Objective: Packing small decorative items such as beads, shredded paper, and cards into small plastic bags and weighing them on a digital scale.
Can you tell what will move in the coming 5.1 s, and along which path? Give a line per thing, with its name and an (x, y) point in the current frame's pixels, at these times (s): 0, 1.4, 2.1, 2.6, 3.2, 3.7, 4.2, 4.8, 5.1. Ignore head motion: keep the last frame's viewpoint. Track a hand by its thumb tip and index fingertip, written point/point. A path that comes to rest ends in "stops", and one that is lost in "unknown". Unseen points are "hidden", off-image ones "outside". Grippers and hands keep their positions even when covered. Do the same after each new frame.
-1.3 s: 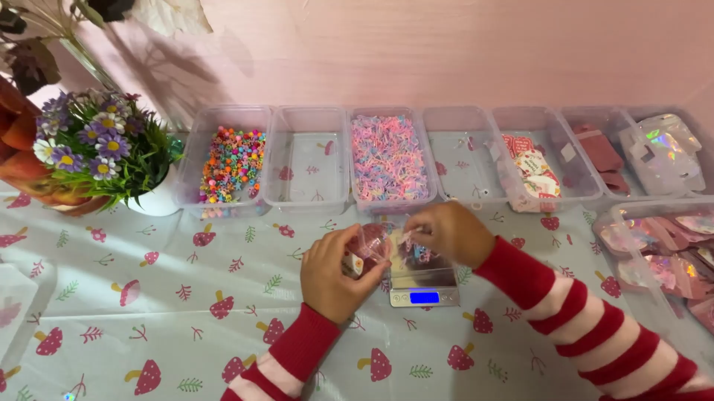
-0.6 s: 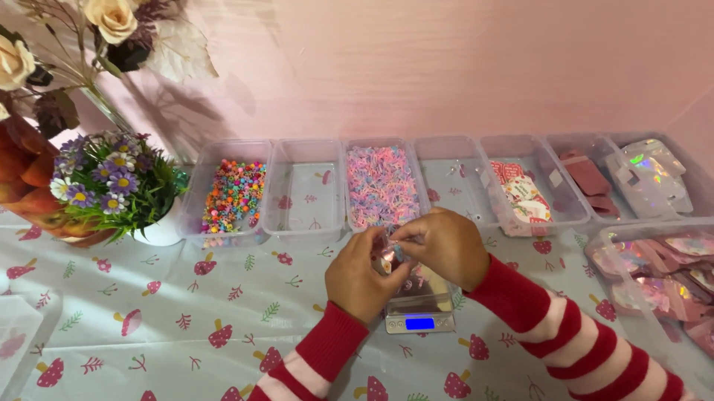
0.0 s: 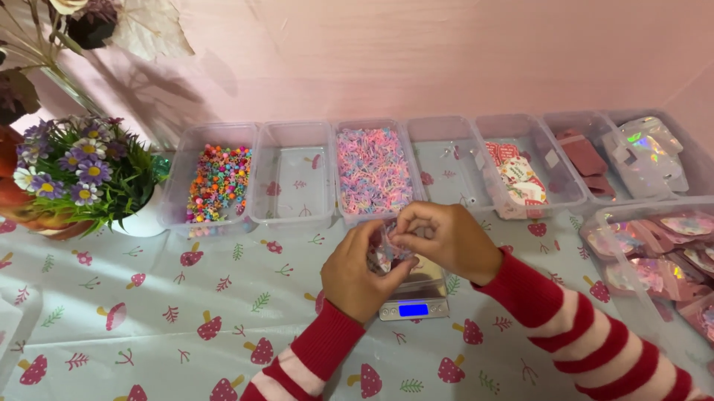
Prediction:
pink holographic pouch: (385, 250) (352, 278) (354, 278) (355, 277) (355, 277) (354, 277) (385, 244) (394, 241) (397, 245)
bunch of pastel shredded paper: (400, 258) (400, 258) (400, 258) (400, 258) (402, 266) (404, 269) (403, 220) (403, 228) (404, 236)
left hand: (413, 264)/(383, 223) (372, 298)/(349, 254) (372, 296)/(350, 253) (372, 295)/(350, 254) (373, 296)/(350, 254) (373, 295)/(347, 253) (408, 260)/(377, 220) (416, 255)/(388, 217) (420, 262)/(389, 220)
right hand: (393, 239)/(394, 232) (404, 234)/(389, 226) (429, 235)/(433, 243) (403, 251)/(393, 229) (404, 258)/(401, 257) (416, 267)/(410, 264) (408, 225)/(404, 216) (415, 237)/(394, 222) (418, 228)/(402, 230)

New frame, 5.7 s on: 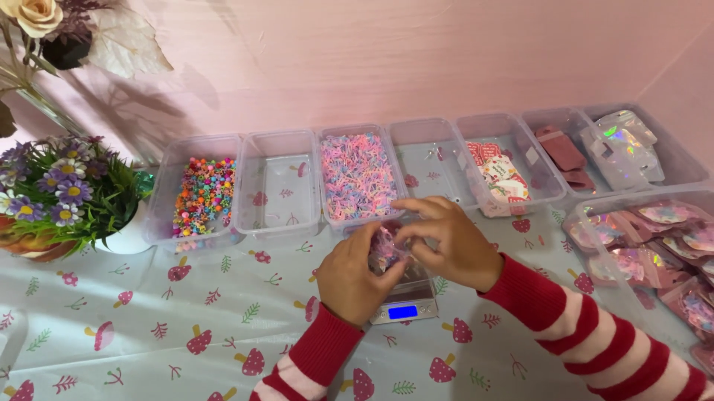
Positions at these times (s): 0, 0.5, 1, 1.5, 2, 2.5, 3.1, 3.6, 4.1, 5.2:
pink holographic pouch: (386, 251) (387, 251) (390, 253) (388, 252) (390, 254) (390, 257) (388, 256) (377, 252) (345, 263) (349, 265)
bunch of pastel shredded paper: (386, 243) (387, 244) (390, 247) (387, 248) (382, 254) (386, 251) (389, 247) (377, 248) (345, 259) (349, 262)
left hand: (406, 262)/(380, 224) (408, 262)/(379, 224) (409, 256)/(380, 226) (402, 254)/(378, 227) (409, 257)/(380, 232) (410, 263)/(382, 233) (411, 262)/(379, 232) (401, 257)/(370, 225) (370, 276)/(334, 240) (371, 279)/(338, 247)
right hand: (417, 239)/(397, 244) (418, 238)/(390, 232) (412, 245)/(389, 236) (401, 257)/(383, 240) (408, 278)/(398, 271) (407, 276)/(384, 256) (414, 262)/(398, 261) (403, 250)/(389, 251) (398, 279)/(385, 258) (395, 274)/(397, 269)

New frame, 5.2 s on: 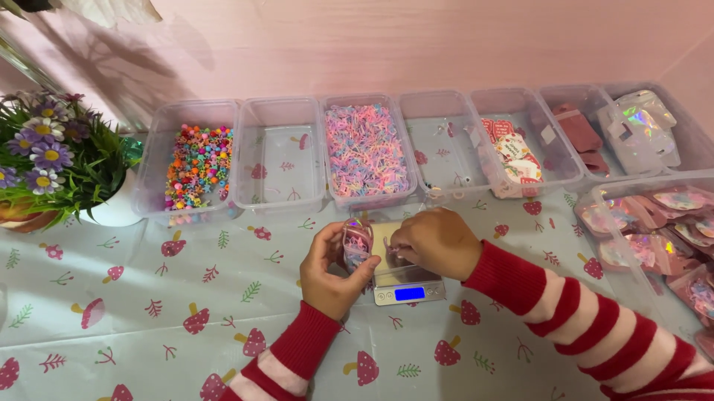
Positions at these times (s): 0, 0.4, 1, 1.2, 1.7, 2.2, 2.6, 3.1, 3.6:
pink holographic pouch: (356, 245) (357, 246) (356, 247) (358, 247) (367, 256) (366, 267) (372, 260) (372, 262) (418, 284)
bunch of pastel shredded paper: (356, 242) (357, 243) (355, 243) (360, 243) (368, 253) (371, 255) (373, 256) (372, 258) hidden
left hand: (379, 260)/(343, 226) (380, 261)/(344, 226) (380, 260)/(345, 226) (381, 261)/(347, 227) (395, 265)/(358, 226) (383, 269)/(370, 237) (401, 270)/(365, 233) (398, 273)/(363, 239) (445, 319)/(417, 268)
right hand: (400, 255)/(402, 250) (393, 237)/(392, 235) (393, 245)/(399, 247) (395, 225)/(392, 228) (377, 237)/(372, 231) (385, 275)/(348, 211) (409, 256)/(362, 200) (397, 280)/(387, 263) (435, 288)/(433, 284)

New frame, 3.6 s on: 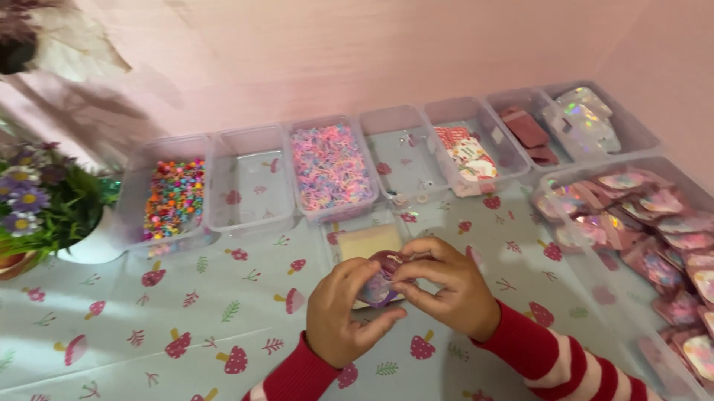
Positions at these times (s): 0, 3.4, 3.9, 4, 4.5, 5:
pink holographic pouch: hidden (522, 126) (505, 96) (484, 96) (350, 266) (342, 264)
right hand: (395, 283)/(394, 279) (536, 116)/(532, 121) (533, 100)/(527, 92) (514, 99)/(508, 90) (367, 250)/(352, 241) (380, 262)/(366, 263)

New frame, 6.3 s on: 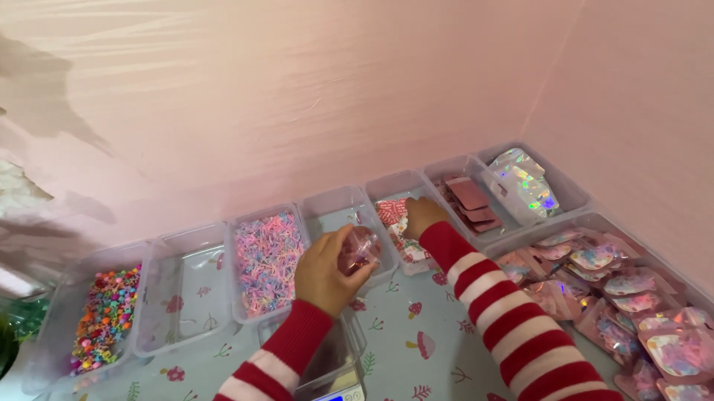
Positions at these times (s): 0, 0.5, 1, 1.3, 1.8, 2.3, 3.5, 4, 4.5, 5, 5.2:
pink holographic pouch: (358, 252) (354, 258) (307, 306) (292, 315) (298, 318) (291, 316) (215, 372) (217, 371) stops
floral thank-you card: hidden (392, 219) (314, 265) (304, 282) (304, 295) (292, 307) (214, 386) stops
bunch of pastel shredded paper: hidden hidden hidden hidden hidden hidden hidden (265, 258) (262, 262) (271, 264) (289, 312)
left hand: (374, 268)/(353, 227) (372, 270)/(346, 231) (332, 302)/(290, 268) (322, 302)/(277, 272) (323, 305)/(283, 276) (314, 304)/(278, 277) (242, 372)/(202, 343) stops
right hand: (402, 238)/(408, 211) (395, 203)/(390, 201) (327, 266)/(328, 251) (315, 286)/(321, 271) (313, 288)/(309, 271) (309, 302)/(294, 285) (266, 294)/(247, 275) (265, 264)/(262, 261) (265, 260)/(262, 265) (270, 269)/(267, 262) (289, 313)/(284, 306)

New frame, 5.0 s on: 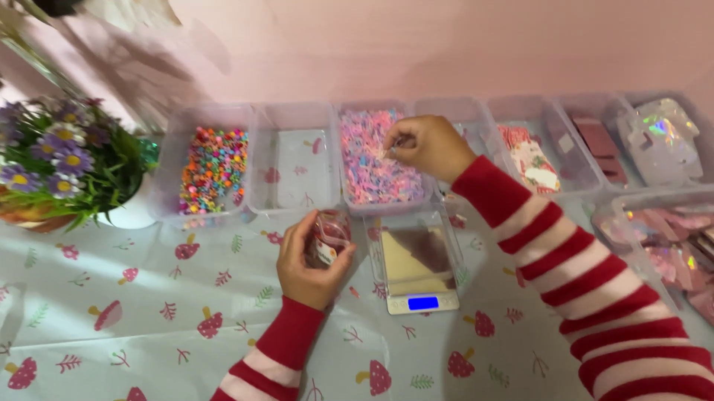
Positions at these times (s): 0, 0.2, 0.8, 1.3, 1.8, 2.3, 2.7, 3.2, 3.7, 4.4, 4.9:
bunch of pastel shredded paper: (389, 154) (407, 204) (412, 247) stops
right hand: (387, 159)/(385, 151) (408, 205)/(405, 197) (496, 230)/(491, 224) (495, 233)/(489, 223) (495, 232)/(488, 225) (496, 232)/(490, 225) (497, 232)/(489, 225) (498, 233)/(490, 226) (380, 175)/(374, 166) (371, 152)/(363, 155) (371, 158)/(366, 157)

